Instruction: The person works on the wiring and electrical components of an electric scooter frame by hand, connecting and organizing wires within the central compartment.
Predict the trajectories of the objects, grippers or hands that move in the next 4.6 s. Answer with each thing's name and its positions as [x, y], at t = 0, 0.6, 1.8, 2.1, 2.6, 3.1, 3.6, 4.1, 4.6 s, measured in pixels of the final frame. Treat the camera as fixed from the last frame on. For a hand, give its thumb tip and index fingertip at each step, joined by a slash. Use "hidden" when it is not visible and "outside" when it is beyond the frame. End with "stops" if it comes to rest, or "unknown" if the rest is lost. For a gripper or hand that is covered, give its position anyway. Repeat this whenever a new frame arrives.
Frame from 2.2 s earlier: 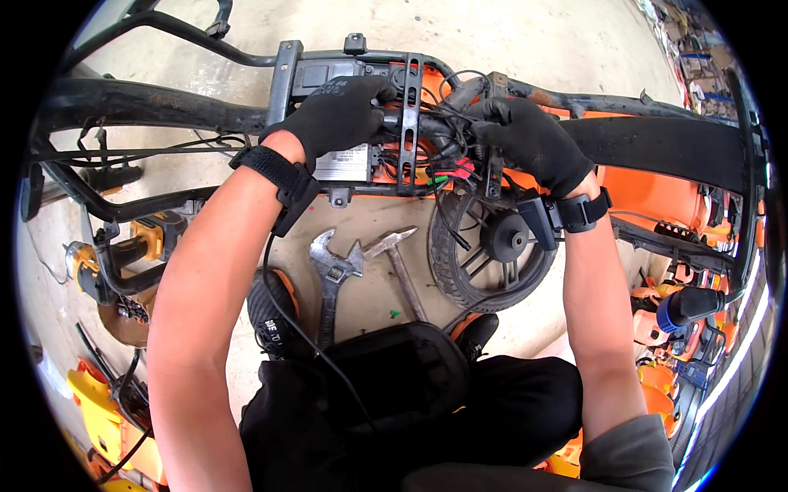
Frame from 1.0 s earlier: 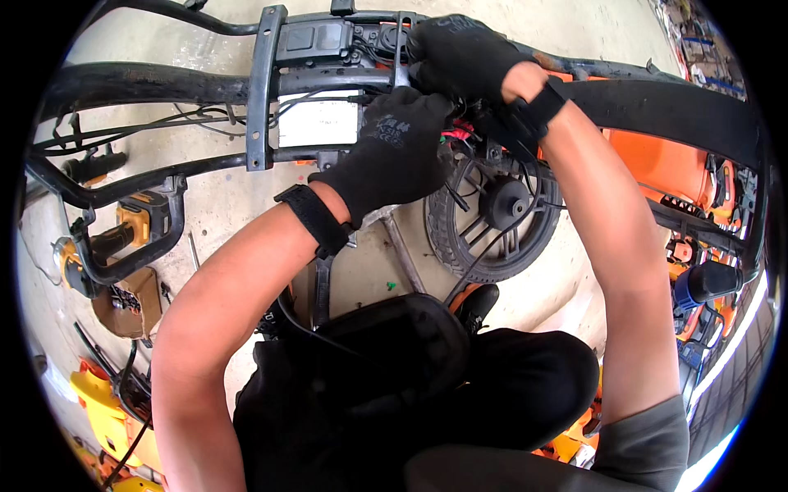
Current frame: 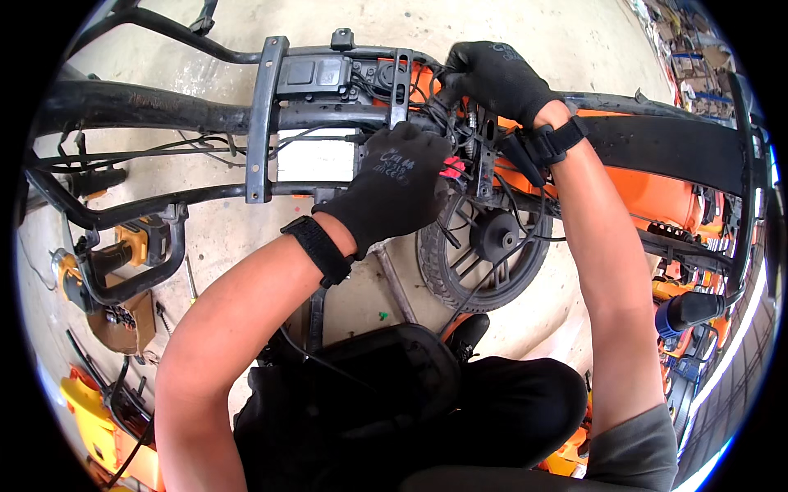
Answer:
bundle of black wires with connectors: [443, 118] [451, 122] [450, 124] [445, 124] [447, 125] [455, 126] [453, 127] [460, 131] [448, 131]
left hand: [439, 182]/[443, 156] [431, 122]/[448, 79] [428, 88]/[432, 79] [430, 90]/[440, 88] [436, 92]/[437, 90] [439, 92]/[437, 84] [441, 102]/[444, 95] [453, 113]/[435, 104] [439, 110]/[443, 104]
right hand: [457, 78]/[461, 75] [475, 94]/[471, 83] [472, 97]/[465, 81] [467, 97]/[468, 92] [468, 87]/[464, 80] [481, 103]/[477, 92] [487, 110]/[481, 91] [490, 148]/[489, 128] [468, 145]/[473, 127]

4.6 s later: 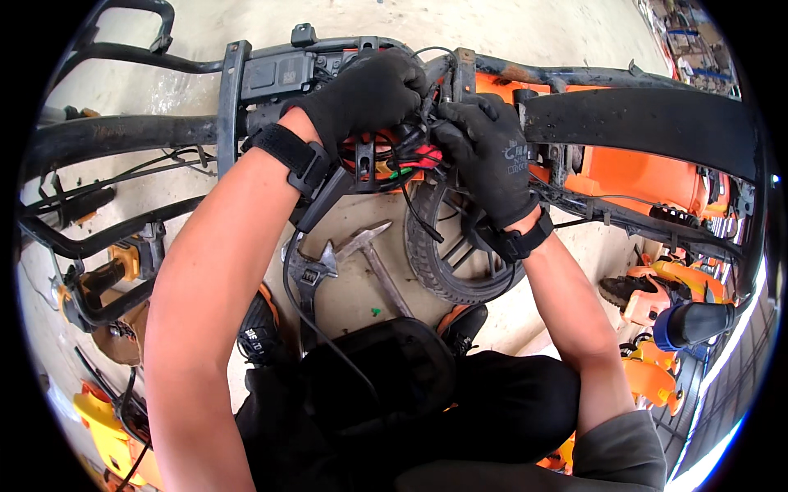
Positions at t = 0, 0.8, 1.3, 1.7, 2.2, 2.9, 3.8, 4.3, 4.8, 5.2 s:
bundle of black wires with connectors: [421, 118] [427, 118] [415, 112] [419, 116] [425, 113] [424, 108] [428, 113] [425, 105] [424, 99] [428, 116]
left hand: [411, 96]/[416, 90] [435, 82]/[438, 69] [380, 55]/[380, 55] [411, 109]/[395, 97] [428, 139]/[408, 122] [406, 158]/[421, 125] [405, 169]/[421, 131] [421, 182]/[434, 134] [419, 179]/[430, 132] [431, 104]/[449, 73]
right hand: [443, 131]/[447, 112] [468, 100]/[467, 102] [446, 113]/[447, 110] [438, 124]/[438, 111] [456, 134]/[449, 118] [437, 128]/[439, 112] [459, 127]/[458, 115] [467, 124]/[468, 99] [455, 117]/[450, 93] [457, 101]/[467, 72]

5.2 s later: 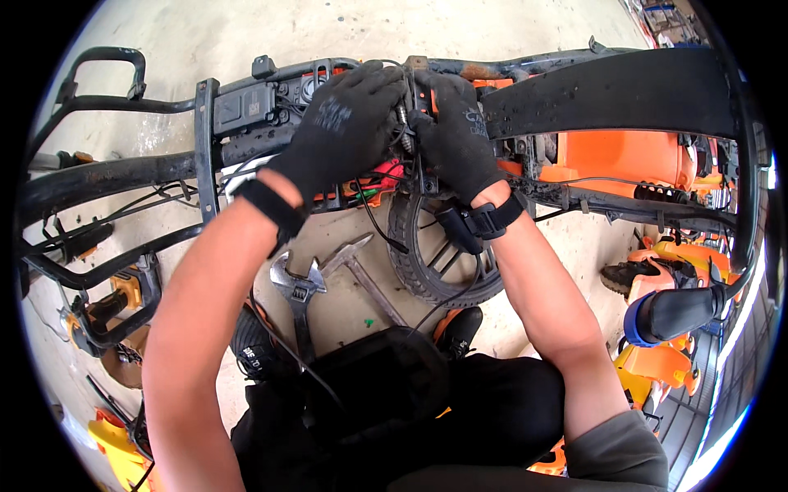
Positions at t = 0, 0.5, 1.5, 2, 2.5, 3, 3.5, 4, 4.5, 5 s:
left hand: [389, 116]/[404, 82] [406, 100]/[412, 64] [372, 95]/[360, 91] [379, 92]/[398, 77] [399, 102]/[406, 85] [376, 128]/[396, 79] [382, 114]/[401, 78] [367, 104]/[388, 82] [363, 103]/[383, 85] [363, 106]/[397, 73]
right hand: [417, 108]/[424, 78] [420, 127]/[433, 84] [426, 134]/[432, 98] [439, 181]/[447, 153] [439, 177]/[435, 151] [428, 176]/[425, 150] [438, 177]/[435, 146] [442, 174]/[441, 141] [430, 172]/[435, 146] [427, 174]/[430, 149]

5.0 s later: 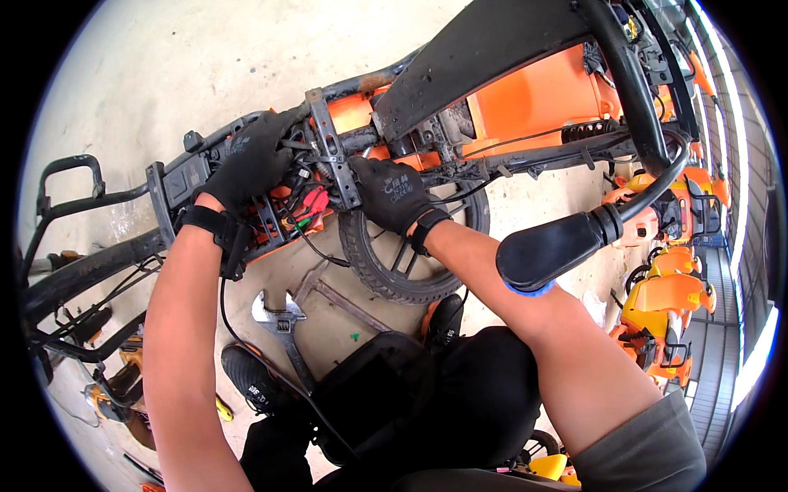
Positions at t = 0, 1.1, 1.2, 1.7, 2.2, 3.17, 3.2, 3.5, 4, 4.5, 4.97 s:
left hand: [281, 149]/[302, 109] [287, 152]/[298, 112] [285, 153]/[297, 113] [289, 149]/[302, 115] [290, 146]/[302, 113] [291, 146]/[299, 115] [292, 146]/[299, 115] [296, 140]/[293, 132] [317, 118]/[307, 108] [302, 109]/[293, 95] [312, 135]/[299, 106]

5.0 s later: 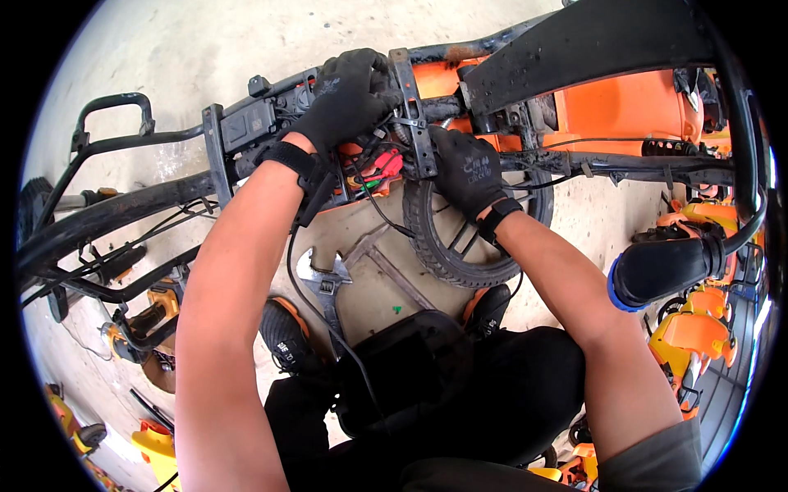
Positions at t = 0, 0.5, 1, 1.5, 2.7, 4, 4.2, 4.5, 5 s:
left hand: [393, 96]/[382, 65] [383, 97]/[373, 91] [391, 92]/[387, 101] [394, 94]/[382, 101] [385, 104]/[376, 72] [372, 95]/[376, 51] [366, 125]/[378, 71] [372, 128]/[374, 73] [373, 144]/[384, 121]

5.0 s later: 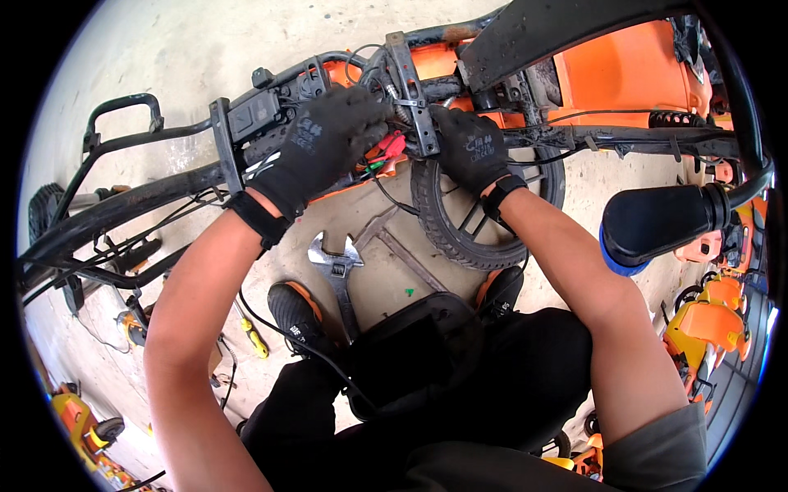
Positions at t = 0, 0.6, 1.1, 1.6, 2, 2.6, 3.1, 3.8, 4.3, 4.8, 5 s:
thin black cable tie: hidden hidden hidden hidden hidden hidden hidden hidden hidden [262, 174] [294, 243]
left hand: [373, 125]/[382, 102] [379, 135]/[393, 112] [379, 146]/[395, 109] [380, 174]/[380, 142] [379, 150]/[375, 130] [321, 124]/[329, 104] [338, 193]/[352, 167] [257, 199]/[245, 187] [273, 186]/[264, 172] [317, 183]/[307, 195] [393, 257]/[382, 248]

